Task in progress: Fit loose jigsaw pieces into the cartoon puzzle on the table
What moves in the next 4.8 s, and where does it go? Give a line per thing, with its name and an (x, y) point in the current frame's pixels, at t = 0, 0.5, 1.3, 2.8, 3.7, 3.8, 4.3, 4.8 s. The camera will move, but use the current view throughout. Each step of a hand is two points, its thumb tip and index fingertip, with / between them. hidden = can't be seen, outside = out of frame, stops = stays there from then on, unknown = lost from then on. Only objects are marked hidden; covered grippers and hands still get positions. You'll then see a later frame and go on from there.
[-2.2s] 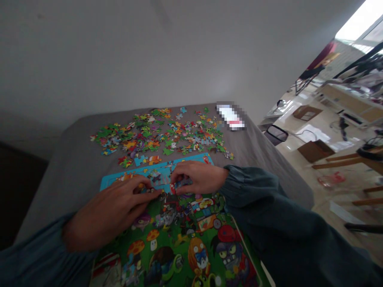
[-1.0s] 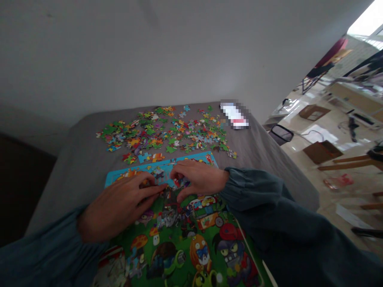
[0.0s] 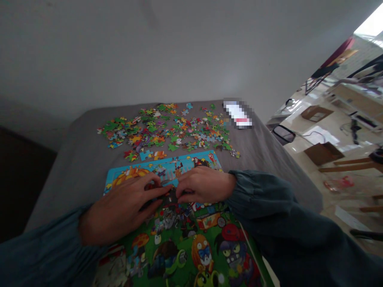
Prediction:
left hand: (162, 198)/(175, 191) (160, 199)/(173, 192) (161, 198)/(171, 194) (163, 197)/(170, 195) (157, 189)/(167, 180) (157, 189)/(168, 180) (158, 192)/(170, 186) (173, 211)/(178, 179)
right hand: (179, 202)/(178, 203) (179, 199)/(181, 200) (181, 192)/(180, 194) (175, 205)/(177, 202) (181, 191)/(177, 184) (181, 191)/(177, 184) (181, 191)/(176, 183) (177, 177)/(179, 177)

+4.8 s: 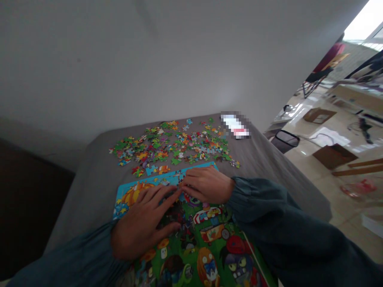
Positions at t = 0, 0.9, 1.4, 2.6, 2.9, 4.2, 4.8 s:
left hand: (179, 224)/(183, 191) (166, 165)/(162, 152) (164, 165)/(164, 155) (150, 160)/(149, 148) (155, 163)/(150, 152) (140, 160)/(138, 155) (137, 162)/(137, 156)
right hand: (182, 190)/(183, 189) (185, 178)/(182, 178) (186, 178)/(184, 181) (189, 179)/(184, 182) (188, 179)/(184, 182) stops

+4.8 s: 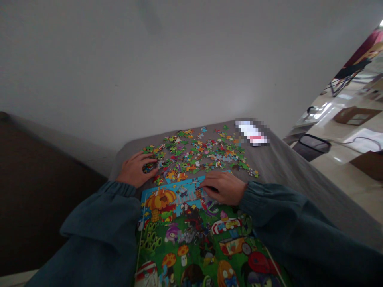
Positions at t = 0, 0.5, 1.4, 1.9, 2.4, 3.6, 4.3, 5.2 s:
left hand: (158, 168)/(157, 162) (156, 164)/(156, 160) (159, 164)/(156, 163) (153, 160)/(151, 160) (157, 162)/(158, 156) (175, 141)/(175, 137) (191, 144)/(190, 138) unknown

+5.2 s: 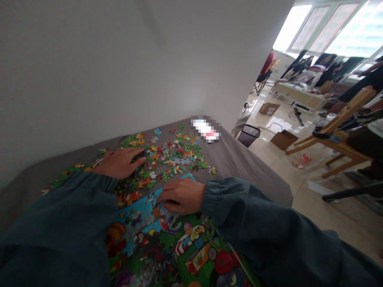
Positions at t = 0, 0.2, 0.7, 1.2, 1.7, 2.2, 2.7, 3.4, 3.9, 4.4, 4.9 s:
right hand: (162, 206)/(157, 207) (163, 206)/(157, 206) (164, 207)/(158, 208) (163, 206)/(161, 206) (194, 150)/(190, 151) (200, 154)/(199, 151) (205, 154)/(206, 152) (208, 165)/(212, 158) (185, 169)/(171, 167) (188, 169)/(185, 171) (190, 172)/(184, 167)

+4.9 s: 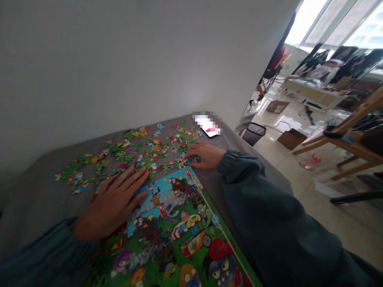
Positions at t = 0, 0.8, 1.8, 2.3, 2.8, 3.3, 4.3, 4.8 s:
blue and dark patterned jigsaw piece: hidden hidden (203, 156) (197, 158) (193, 155) (179, 172) (164, 222) (164, 227)
left hand: (147, 194)/(150, 174) (145, 202)/(152, 183) (117, 192)/(124, 178) (132, 213)/(136, 180) (134, 210)/(137, 200) (140, 199)/(145, 197) (151, 228)/(148, 222) (150, 229)/(148, 223)
right hand: (189, 165)/(184, 160) (193, 163)/(190, 158) (207, 159)/(202, 159) (199, 160)/(196, 160) (196, 157)/(193, 158) (182, 173)/(179, 177) (174, 221)/(164, 223) (171, 232)/(165, 228)

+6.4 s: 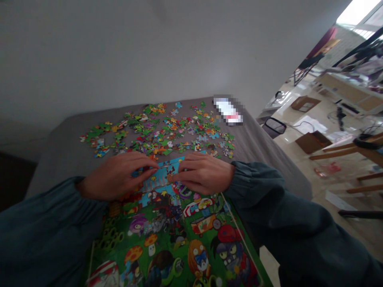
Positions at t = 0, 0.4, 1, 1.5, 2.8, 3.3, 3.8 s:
left hand: (157, 172)/(158, 171) (154, 166)/(157, 166) (134, 149)/(135, 141) (121, 152)/(124, 145) (156, 168)/(157, 150) (156, 170)/(161, 157) (162, 169)/(166, 156)
right hand: (181, 182)/(170, 181) (179, 203)/(163, 200) (180, 193)/(171, 191) (182, 166)/(176, 151) (175, 167)/(170, 151) (187, 150)/(182, 142) (185, 150)/(183, 141)

